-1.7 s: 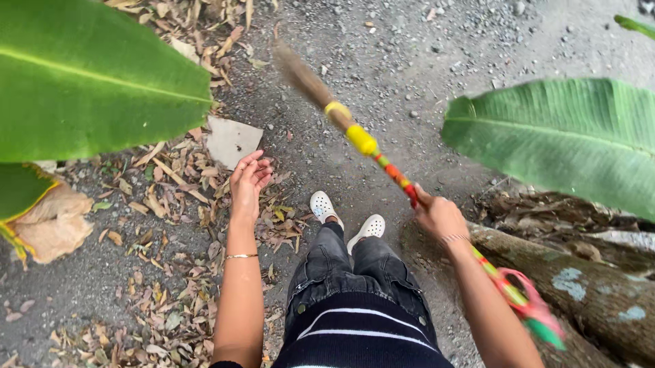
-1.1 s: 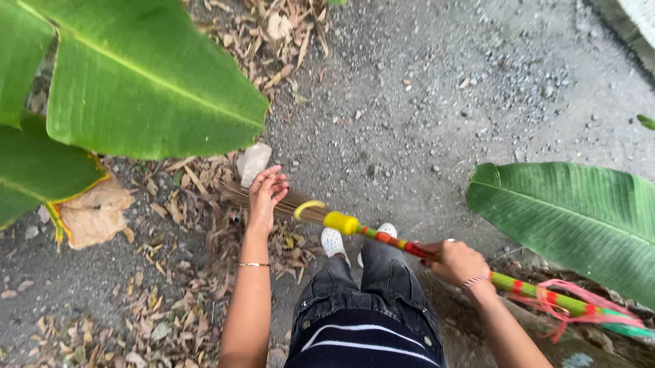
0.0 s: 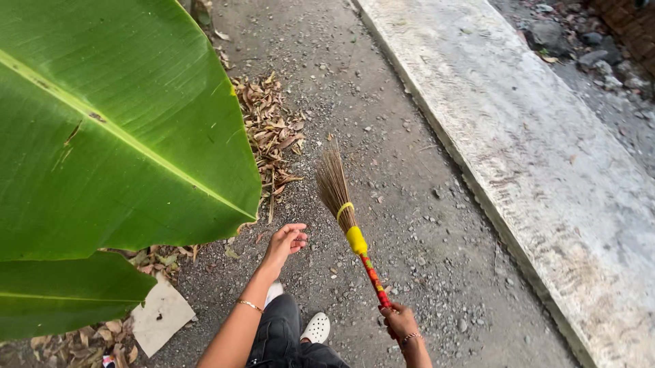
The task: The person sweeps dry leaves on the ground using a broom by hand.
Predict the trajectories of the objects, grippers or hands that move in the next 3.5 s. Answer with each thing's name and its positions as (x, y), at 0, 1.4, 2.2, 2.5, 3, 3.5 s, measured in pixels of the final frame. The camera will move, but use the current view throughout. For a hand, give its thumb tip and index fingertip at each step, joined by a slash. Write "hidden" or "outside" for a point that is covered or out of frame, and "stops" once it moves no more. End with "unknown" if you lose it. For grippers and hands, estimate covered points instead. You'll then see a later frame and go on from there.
stick broom with red, green and yellow handle: (357, 241) (307, 74) (257, 45) outside outside outside
left hand: (296, 230)/(305, 227) (259, 73)/(262, 71) (241, 34)/(241, 34) (220, 17)/(221, 17) (185, 11)/(187, 11) outside
right hand: (379, 307)/(379, 306) (363, 77)/(363, 75) (298, 26)/(293, 31) outside outside outside

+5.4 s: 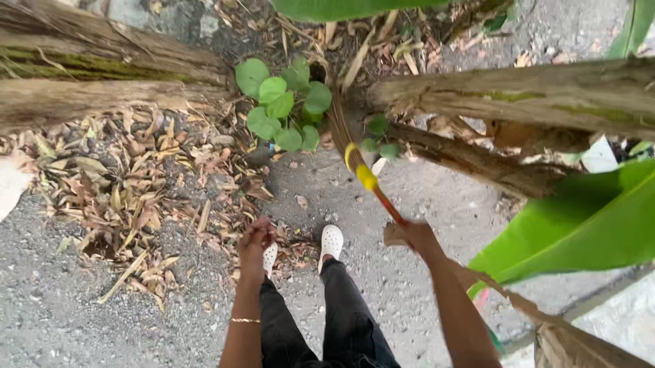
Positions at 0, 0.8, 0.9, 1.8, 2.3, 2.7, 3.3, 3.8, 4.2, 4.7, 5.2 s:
stick broom with red, green and yellow handle: (366, 178) (383, 182) (389, 241) (371, 184) (424, 123) (436, 159) (357, 121) (362, 131) (367, 179) (390, 222) (375, 218)
long tan dry leaf strip: (357, 61) (341, 105) (338, 113) (309, 179) (296, 207) stops
left hand: (262, 227)/(266, 221) (275, 240)/(280, 232) (274, 240)/(280, 232) (269, 238)/(273, 229) (287, 229)/(295, 225) (281, 237)/(287, 229) (283, 227)/(290, 221) (289, 220)/(295, 212) (286, 232)/(293, 223) (270, 264)/(277, 257) (262, 274)/(268, 266)
right hand: (402, 218)/(406, 228) (419, 228)/(413, 223) (445, 301)/(437, 293) (413, 225)/(411, 226) (459, 216)/(458, 199) (481, 280)/(478, 258) (380, 188)/(377, 180) (381, 185)/(377, 187) (386, 226)/(385, 229) (430, 294)/(430, 286) (451, 277)/(446, 260)

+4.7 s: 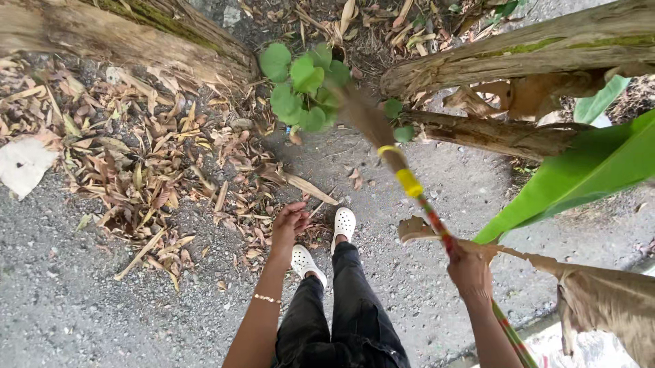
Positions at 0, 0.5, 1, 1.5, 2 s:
stick broom with red, green and yellow handle: (409, 183) (398, 172) (410, 147) (431, 68) (413, 188)
left hand: (298, 213)/(304, 207) (290, 223)/(295, 216) (280, 226)/(285, 216) (286, 216)/(292, 207) (301, 200)/(305, 193)
right hand: (450, 248)/(449, 243) (472, 223)/(467, 209) (470, 183)/(472, 180) (466, 117)/(467, 115) (487, 246)/(485, 237)

